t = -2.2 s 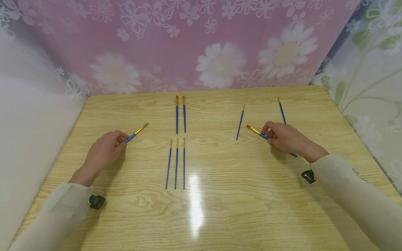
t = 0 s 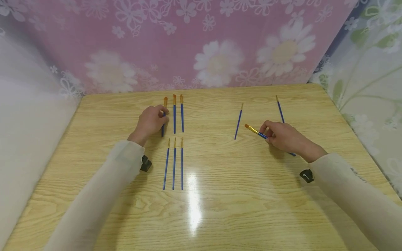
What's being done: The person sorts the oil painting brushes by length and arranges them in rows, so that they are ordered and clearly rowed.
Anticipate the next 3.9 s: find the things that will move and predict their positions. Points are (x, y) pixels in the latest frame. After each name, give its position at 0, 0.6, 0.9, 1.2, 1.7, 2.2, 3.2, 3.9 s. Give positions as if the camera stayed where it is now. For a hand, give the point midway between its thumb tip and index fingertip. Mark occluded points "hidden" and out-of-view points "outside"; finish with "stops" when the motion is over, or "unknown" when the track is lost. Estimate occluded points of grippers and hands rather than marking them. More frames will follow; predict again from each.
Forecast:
wide blue paintbrush: (269, 139) (269, 140) (269, 140) (269, 140) (271, 137) (253, 133) (207, 116) (195, 112)
right hand: (267, 137) (267, 137) (267, 137) (269, 137) (270, 134) (253, 127) (209, 115) (195, 112)

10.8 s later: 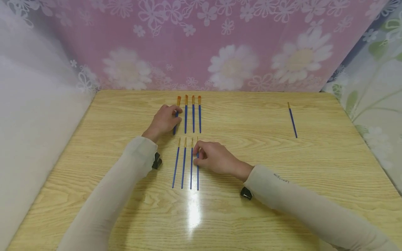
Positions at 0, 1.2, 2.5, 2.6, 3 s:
right hand: (199, 159) (216, 147) (286, 115) (289, 114) (295, 114)

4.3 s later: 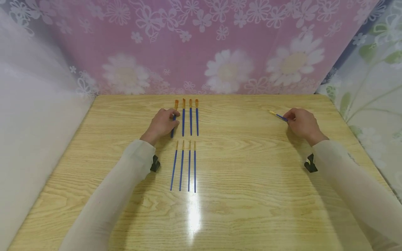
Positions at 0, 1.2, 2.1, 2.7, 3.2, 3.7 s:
thin blue paintbrush: (291, 121) (256, 134) (214, 163) (203, 166) stops
right hand: (291, 119) (254, 128) (215, 156) (204, 162) stops

